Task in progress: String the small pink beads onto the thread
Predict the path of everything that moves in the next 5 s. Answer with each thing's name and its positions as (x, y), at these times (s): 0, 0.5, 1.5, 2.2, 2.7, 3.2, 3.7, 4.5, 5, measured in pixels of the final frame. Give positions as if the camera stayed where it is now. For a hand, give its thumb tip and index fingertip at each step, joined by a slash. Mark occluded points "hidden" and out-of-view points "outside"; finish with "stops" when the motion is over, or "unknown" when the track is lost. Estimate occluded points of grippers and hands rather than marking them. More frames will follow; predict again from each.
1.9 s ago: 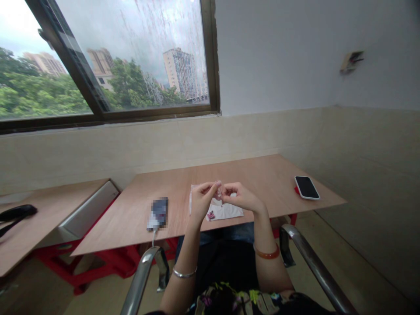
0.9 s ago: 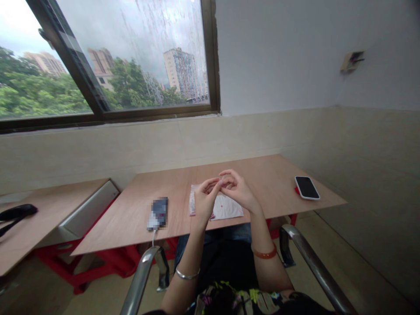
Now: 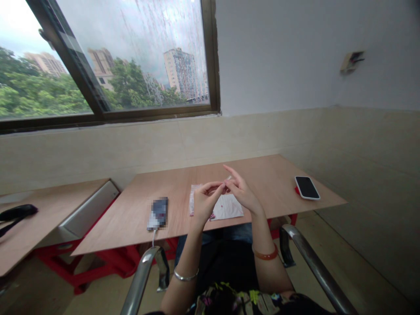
clear thread with small pink beads: (225, 183) (224, 182) (222, 186) (223, 184) (219, 191) (221, 194) (217, 197) (213, 193) (212, 197)
left hand: (226, 186)/(226, 185) (223, 185)/(225, 186) (220, 186)/(216, 196) (222, 192)/(224, 182) (220, 195)/(219, 182) (218, 195)/(224, 195) (216, 201)/(219, 191) (214, 196)/(214, 187) (211, 199)/(216, 195)
right hand: (225, 181)/(223, 166) (224, 183)/(222, 167) (225, 186)/(222, 168) (225, 189)/(219, 173) (221, 201)/(214, 179) (217, 202)/(211, 190) (215, 209)/(208, 188) (214, 196)/(209, 191) (218, 198)/(212, 199)

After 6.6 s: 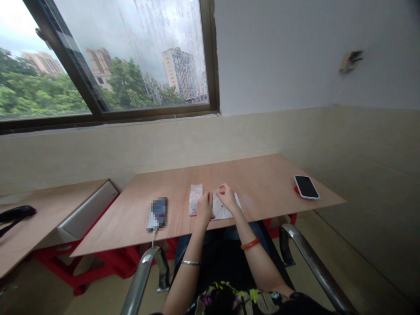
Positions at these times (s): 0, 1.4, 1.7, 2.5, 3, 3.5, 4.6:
clear thread with small pink beads: (215, 192) (219, 197) (219, 196) (219, 196) (213, 191) (210, 194) (205, 192)
left hand: (210, 194)/(213, 198) (219, 204)/(223, 187) (223, 201)/(224, 188) (226, 201)/(224, 191) (218, 193)/(215, 188) (215, 196)/(215, 191) (211, 195)/(210, 188)
right hand: (219, 193)/(219, 188) (221, 200)/(219, 193) (219, 200)/(215, 194) (220, 196)/(218, 196) (223, 201)/(222, 198) (220, 202)/(221, 202) (214, 217)/(212, 216)

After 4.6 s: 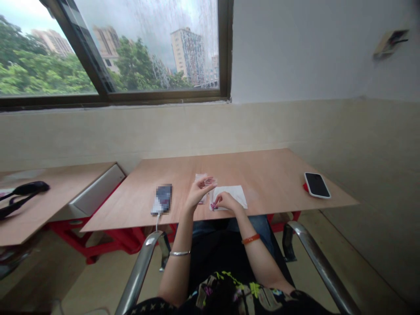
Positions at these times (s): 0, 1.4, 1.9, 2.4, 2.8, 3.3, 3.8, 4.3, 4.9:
left hand: (216, 186)/(215, 178) (215, 186)/(213, 178) (216, 187)/(215, 179) (219, 191)/(216, 181) (223, 189)/(222, 183) (219, 187)/(217, 179) (219, 186)/(216, 179) (218, 187)/(216, 179) (221, 196)/(218, 189)
right hand: (216, 207)/(215, 207) (217, 201)/(214, 201) (214, 205)/(214, 204) (221, 187)/(220, 187) (216, 182)/(217, 183) (226, 179)/(225, 181) (220, 209)/(217, 207) (219, 208)/(217, 208) (227, 187)/(226, 187)

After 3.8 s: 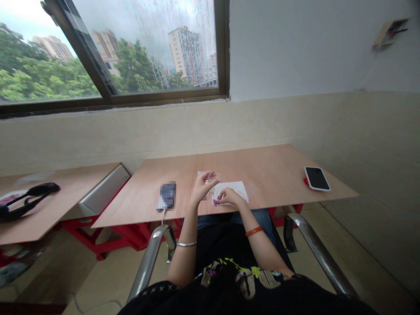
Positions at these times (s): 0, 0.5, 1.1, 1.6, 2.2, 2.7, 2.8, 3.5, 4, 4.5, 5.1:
left hand: (220, 180)/(217, 174) (219, 181)/(216, 174) (222, 190)/(219, 184) (222, 188)/(219, 181) (218, 185)/(215, 178) (218, 184)/(215, 178) (218, 184)/(215, 178) (220, 188)/(217, 181) stops
right hand: (221, 203)/(219, 201) (220, 202)/(219, 202) (228, 181)/(227, 181) (225, 175)/(225, 177) (216, 206)/(215, 204) (216, 206)/(215, 205) (216, 206)/(215, 205) (220, 178)/(220, 178) (223, 175)/(222, 176) (216, 205)/(214, 203) (215, 203)/(214, 203)

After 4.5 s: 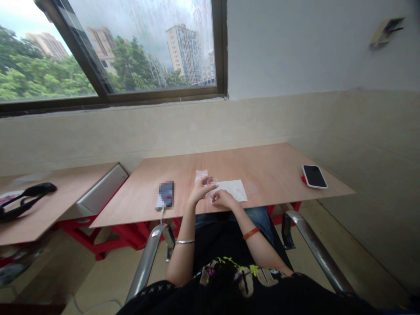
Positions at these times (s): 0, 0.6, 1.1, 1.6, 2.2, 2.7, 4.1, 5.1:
right hand: (214, 204)/(213, 202) (213, 202)/(213, 202) (213, 203)/(213, 203) (223, 178)/(223, 178) (225, 176)/(223, 177) (218, 200)/(218, 199) (218, 178)/(218, 178) (216, 207)/(216, 206)

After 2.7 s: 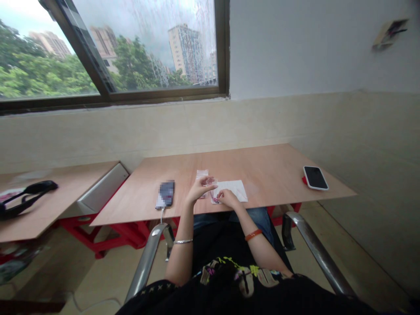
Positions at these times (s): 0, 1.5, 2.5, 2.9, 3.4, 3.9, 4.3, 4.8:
right hand: (218, 200)/(218, 199) (219, 178)/(219, 178) (217, 207)/(216, 206) (217, 209)/(217, 207) (218, 208)/(216, 208) (224, 186)/(223, 184) (214, 180)/(211, 179) (212, 179)/(211, 178)

